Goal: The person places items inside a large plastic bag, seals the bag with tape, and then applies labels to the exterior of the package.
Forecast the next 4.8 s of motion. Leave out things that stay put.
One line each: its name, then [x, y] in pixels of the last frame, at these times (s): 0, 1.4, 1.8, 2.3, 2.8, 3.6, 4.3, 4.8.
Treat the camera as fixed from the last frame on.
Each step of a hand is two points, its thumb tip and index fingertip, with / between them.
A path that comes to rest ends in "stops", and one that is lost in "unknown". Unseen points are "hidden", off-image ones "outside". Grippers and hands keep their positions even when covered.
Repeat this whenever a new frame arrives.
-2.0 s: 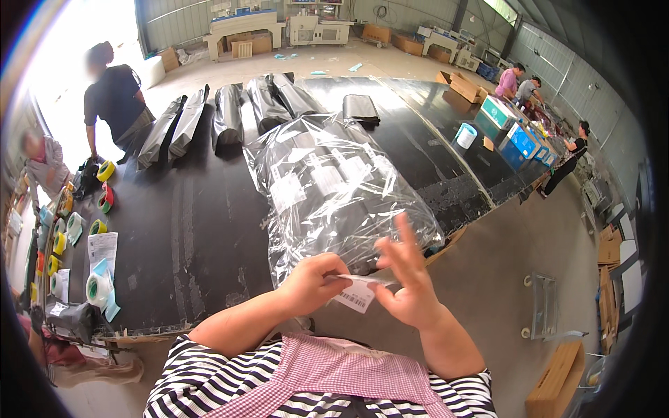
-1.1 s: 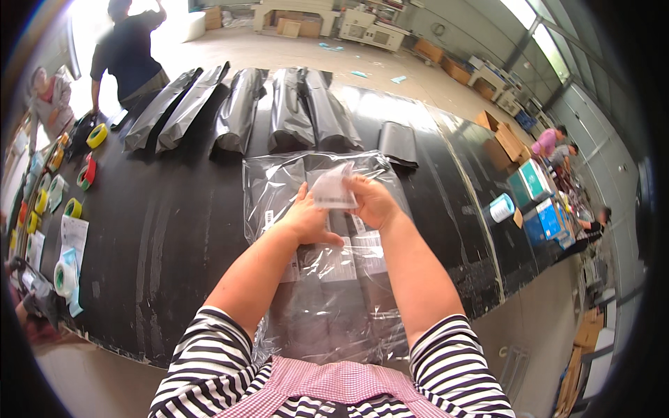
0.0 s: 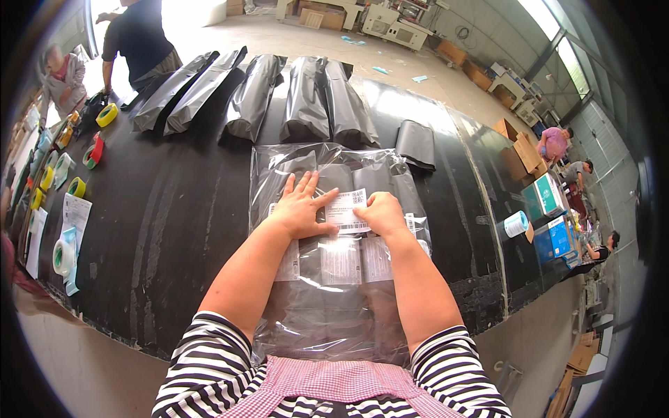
large clear plastic bag of gray parcels: [337, 251] [336, 258] [334, 257] [329, 255] [330, 257] [339, 281] [342, 274] [350, 293]
white barcode shipping label: [346, 211] [338, 214] [334, 207] [327, 200] [336, 204] [353, 231] [352, 224] [369, 256]
left hand: [337, 231]/[337, 189] [253, 245]/[254, 253] [260, 251]/[264, 259] [252, 244]/[249, 246] [257, 230]/[260, 242] [268, 245]/[268, 248] [273, 237]/[273, 240] [286, 244]/[291, 239]
right hand: [359, 211]/[370, 212] [428, 252]/[416, 264] [412, 256]/[406, 263] [413, 257]/[407, 259] [418, 255]/[408, 263] [434, 302]/[420, 310] [425, 287]/[420, 292] [439, 324]/[435, 323]

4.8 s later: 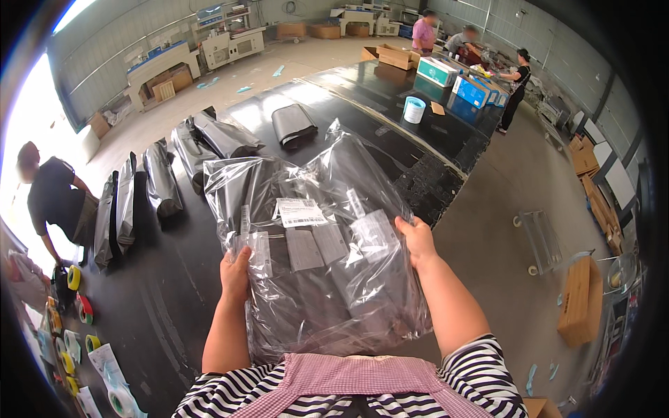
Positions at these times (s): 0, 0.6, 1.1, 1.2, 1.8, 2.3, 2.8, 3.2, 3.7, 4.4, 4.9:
large clear plastic bag of gray parcels: [319, 251] [322, 260] [320, 259] [321, 257] [325, 252] [314, 254] [313, 255] [310, 253] [314, 253] [358, 251] [507, 331]
white barcode shipping label: [301, 212] [286, 213] [283, 208] [281, 209] [296, 207] [293, 212] [312, 204] [304, 205] [304, 208] [345, 219] [507, 312]
left hand: [245, 248]/[247, 244] [233, 262]/[239, 264] [233, 260]/[240, 265] [231, 261]/[238, 266] [234, 264]/[236, 276] [223, 257]/[237, 262] [234, 260]/[233, 268] [235, 261]/[241, 266] [236, 258]/[240, 266] [255, 232]/[263, 229] [420, 248]/[429, 236]
right hand: [397, 218]/[395, 220] [407, 274]/[409, 276] [421, 259]/[427, 258] [422, 273]/[425, 273] [439, 272]/[438, 272] [381, 215]/[380, 220] [384, 215]/[386, 219] [377, 213]/[377, 215] [378, 210]/[375, 216] [439, 255]/[439, 249] [524, 410]/[528, 404]

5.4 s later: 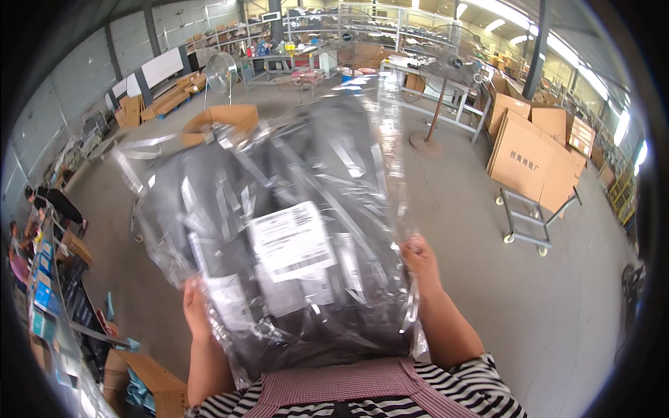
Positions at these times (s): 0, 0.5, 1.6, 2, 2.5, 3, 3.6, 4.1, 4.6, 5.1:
large clear plastic bag of gray parcels: [287, 246] [415, 136] [339, 207] [339, 237] [335, 229] [339, 229] [339, 229] [339, 229] hidden hidden
white barcode shipping label: [292, 241] [432, 139] [336, 199] [333, 230] [330, 224] [330, 224] [330, 224] hidden hidden hidden
left hand: [195, 284]/[200, 279] [370, 143]/[370, 147] [323, 235]/[328, 235] [321, 267]/[323, 272] [339, 242]/[324, 237] [341, 244]/[324, 243] [387, 256]/[373, 256] [400, 384]/[387, 387] [359, 415]/[350, 417] outside
right hand: [400, 245]/[402, 246] [497, 172]/[493, 168] [360, 183]/[355, 182] [357, 208]/[354, 208] [355, 220]/[345, 209] [358, 217]/[347, 212] [371, 219]/[365, 218] [365, 299]/[360, 301] [275, 300]/[269, 298] outside

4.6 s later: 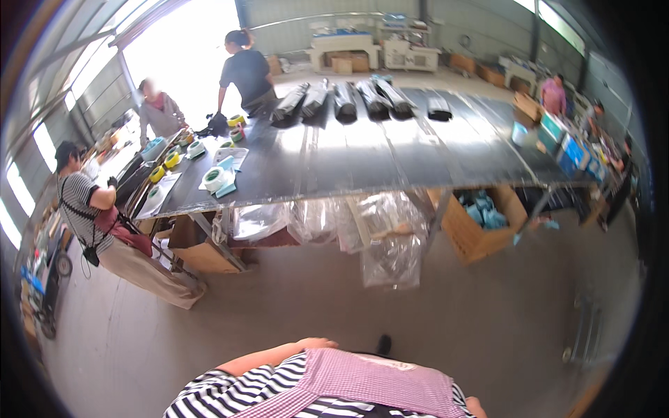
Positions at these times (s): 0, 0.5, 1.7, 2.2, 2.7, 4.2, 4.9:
long gray wrapped parcel: [290, 103] [290, 103] [290, 103] [290, 103] [290, 103] [309, 124] [322, 151]
long gray wrapped parcel: [315, 98] [315, 98] [315, 98] [315, 98] [315, 98] [336, 116] [331, 171]
long gray wrapped parcel: [344, 100] [344, 100] [365, 94] [398, 110] [449, 133] [467, 142] [467, 142]
long gray wrapped parcel: [371, 98] [371, 98] [380, 96] [405, 119] [435, 138] [448, 140] [448, 140]
long gray wrapped parcel: [394, 98] [394, 98] [396, 95] [412, 133] [418, 142] [425, 140] [425, 140]
left hand: [333, 355]/[339, 347] [335, 274]/[332, 262] [367, 110]/[355, 106] [360, 132]/[370, 122] [415, 118]/[424, 116] [318, 148]/[315, 156] [311, 148]/[314, 133]
right hand: [456, 403]/[461, 400] [405, 199]/[403, 194] [394, 109]/[404, 104] [383, 135]/[384, 133] [376, 129]/[381, 118] [342, 141]/[344, 144] [343, 168]/[332, 154]

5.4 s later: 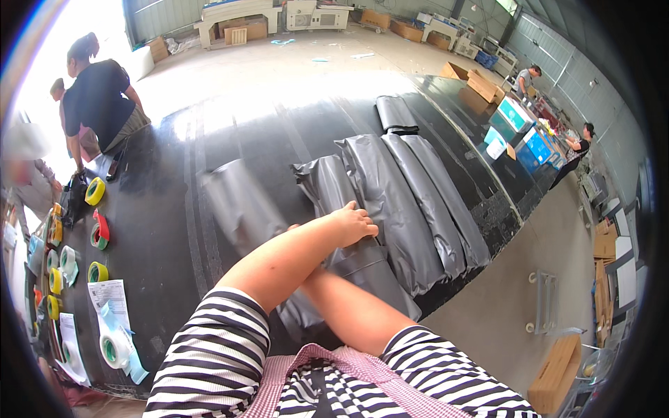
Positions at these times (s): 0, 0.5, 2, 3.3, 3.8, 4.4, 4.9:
long gray wrapped parcel: [261, 235] [297, 251] [294, 268] stops
roll of labels with blue backing: [495, 145] [495, 145] [487, 143] [519, 269] [476, 299] [477, 246] [475, 243]
white printed sticker: hidden hidden hidden hidden [492, 238] [443, 180] [436, 184]
left hand: [356, 234]/[370, 233] [353, 228]/[363, 223] [493, 155]/[488, 146] [520, 280]/[522, 269] [474, 316]/[477, 304] [475, 252]/[474, 248] [476, 254]/[471, 252]
right hand: [268, 257]/[277, 232] [302, 288]/[317, 272] [522, 297]/[519, 295] [527, 270]/[528, 260] [506, 220]/[498, 227] [449, 194]/[448, 183] [447, 201]/[441, 192]

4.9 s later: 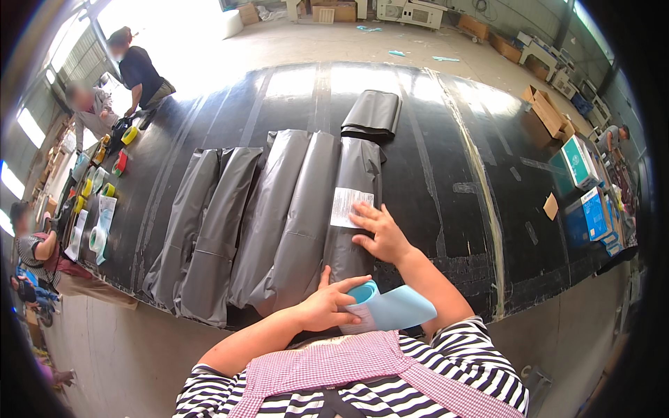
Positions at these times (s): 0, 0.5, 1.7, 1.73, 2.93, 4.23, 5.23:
roll of labels with blue backing: [362, 306] [360, 308] [252, 260] [252, 259] [248, 259] [232, 257] [221, 263]
white printed sticker: hidden hidden [244, 254] [243, 253] [309, 197] stops
white printed sticker: hidden hidden hidden hidden hidden [234, 253] [276, 186]
left hand: [353, 319]/[354, 313] [355, 319]/[351, 313] [256, 279]/[261, 263] [255, 280]/[260, 263] [235, 275]/[242, 264] [230, 277]/[236, 266] [208, 279]/[217, 272]
right hand: [358, 235]/[354, 222] [337, 242]/[330, 221] [261, 271]/[258, 258] [261, 268]/[259, 257] [323, 228]/[320, 221] [235, 277]/[230, 246] [281, 204]/[275, 187]

